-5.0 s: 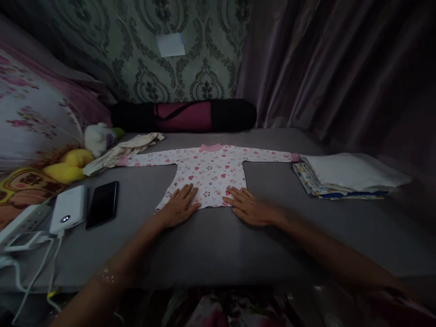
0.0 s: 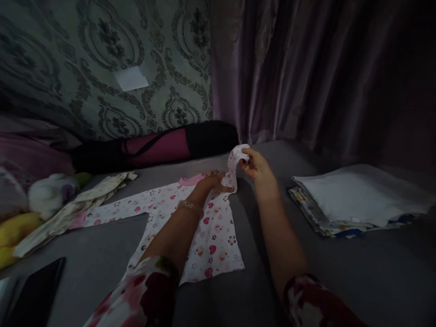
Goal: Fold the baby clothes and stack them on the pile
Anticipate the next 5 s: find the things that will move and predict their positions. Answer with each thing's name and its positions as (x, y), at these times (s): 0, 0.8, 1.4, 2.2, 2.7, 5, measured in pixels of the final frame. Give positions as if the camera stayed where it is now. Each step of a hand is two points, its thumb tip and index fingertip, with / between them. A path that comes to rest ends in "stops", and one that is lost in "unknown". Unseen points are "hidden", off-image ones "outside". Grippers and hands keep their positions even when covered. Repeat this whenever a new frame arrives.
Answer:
pink patterned baby shirt: (199, 218) (191, 220) (194, 221) (196, 217) (195, 216) (169, 223)
left hand: (234, 192)/(226, 173) (183, 186)/(179, 189) (172, 187)/(170, 188) (166, 197)/(169, 193) (164, 215)/(168, 206) (167, 215)/(172, 207)

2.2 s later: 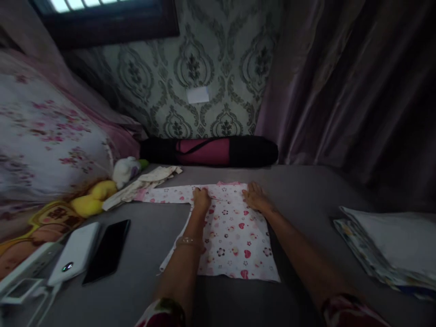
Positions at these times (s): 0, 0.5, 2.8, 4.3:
pink patterned baby shirt: (228, 221) (228, 219) (212, 218) (223, 225)
left hand: (205, 195)/(207, 192) (202, 210)/(205, 204) (206, 211)/(211, 205) (209, 212)/(206, 204)
right hand: (243, 193)/(248, 186) (240, 192)/(246, 184) (172, 166)/(174, 172) (237, 196)/(239, 187)

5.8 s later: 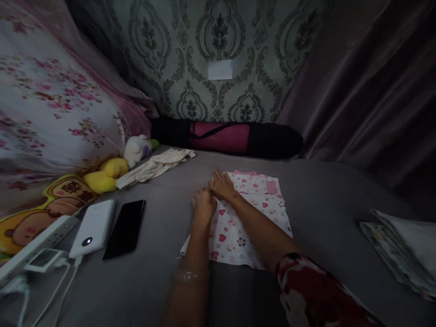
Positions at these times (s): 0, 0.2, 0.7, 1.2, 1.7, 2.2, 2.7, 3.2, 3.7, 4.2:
left hand: (209, 194)/(213, 193) (209, 195)/(213, 193) (214, 194)/(217, 187) (215, 197)/(219, 189) (215, 198)/(218, 190) (218, 198)/(219, 191) (223, 198)/(218, 189) (216, 205)/(206, 195) (202, 244)/(198, 220) (196, 241)/(201, 224)
right hand: (211, 180)/(213, 172) (211, 180)/(213, 172) (217, 183)/(216, 175) (226, 180)/(226, 172) (232, 178)/(232, 171) (248, 178)/(253, 173) (256, 193)/(257, 182) (272, 275)/(260, 247) (301, 281)/(287, 274) (301, 256)/(292, 253)

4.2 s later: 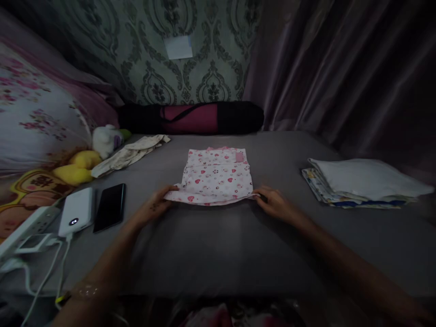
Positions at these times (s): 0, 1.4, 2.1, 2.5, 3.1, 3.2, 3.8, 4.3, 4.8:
pink patterned baby shirt: (215, 177) (216, 162) stops
left hand: (174, 201)/(179, 190) (188, 151)/(187, 156) (190, 172)/(184, 175) unknown
right hand: (255, 196)/(251, 197) (243, 150)/(245, 152) (246, 166)/(248, 173) (246, 169)/(248, 175) (239, 159)/(237, 159) (225, 158)/(223, 154) (219, 160)/(221, 152) (230, 157)/(235, 150) (230, 156)/(234, 150)

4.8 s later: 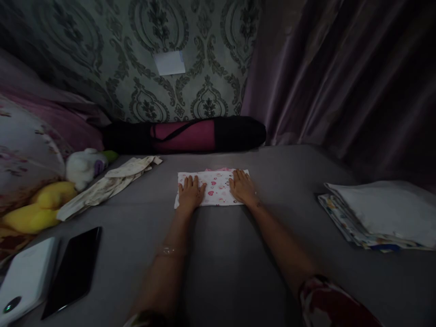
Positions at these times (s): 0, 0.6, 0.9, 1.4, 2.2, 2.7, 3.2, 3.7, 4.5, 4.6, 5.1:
left hand: (204, 185)/(196, 177) (195, 184)/(190, 178) (190, 185)/(185, 177) (182, 185)/(181, 178) (177, 185)/(176, 178) (170, 182)/(172, 177) (170, 180)/(173, 175) (184, 179)/(187, 173) (193, 182)/(196, 174) (195, 182)/(198, 174) (203, 183)/(202, 176)
right hand: (230, 180)/(234, 171) (221, 183)/(224, 173) (221, 182)/(224, 173) (203, 184)/(207, 174) (191, 183)/(197, 174) (178, 184)/(182, 175) (176, 189)/(176, 178) (191, 186)/(195, 175) (214, 181)/(217, 172) (223, 177)/(227, 169) (233, 176)/(235, 172)

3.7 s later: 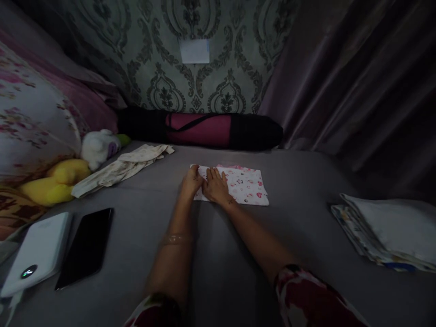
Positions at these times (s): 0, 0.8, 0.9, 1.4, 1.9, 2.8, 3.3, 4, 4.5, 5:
pink patterned baby shirt: (228, 184) (228, 184) (228, 184) (228, 184) (227, 184) (234, 182) (239, 209) (233, 201) stops
left hand: (197, 172)/(199, 167) (205, 176)/(208, 168) (208, 176)/(210, 169) (215, 178)/(213, 171) (205, 173)/(209, 170) (205, 175)/(201, 172) (197, 189)/(196, 187) (184, 215)/(201, 206) (225, 201)/(228, 190) (229, 201)/(226, 189)
right hand: (203, 179)/(207, 169) (226, 177)/(230, 169) (236, 175)/(240, 168) (246, 175)/(247, 171) (253, 173)/(253, 170) (261, 169)/(261, 166) (290, 187)/(282, 180) (285, 222)/(271, 222) (243, 203)/(239, 190) (233, 202)/(232, 189)

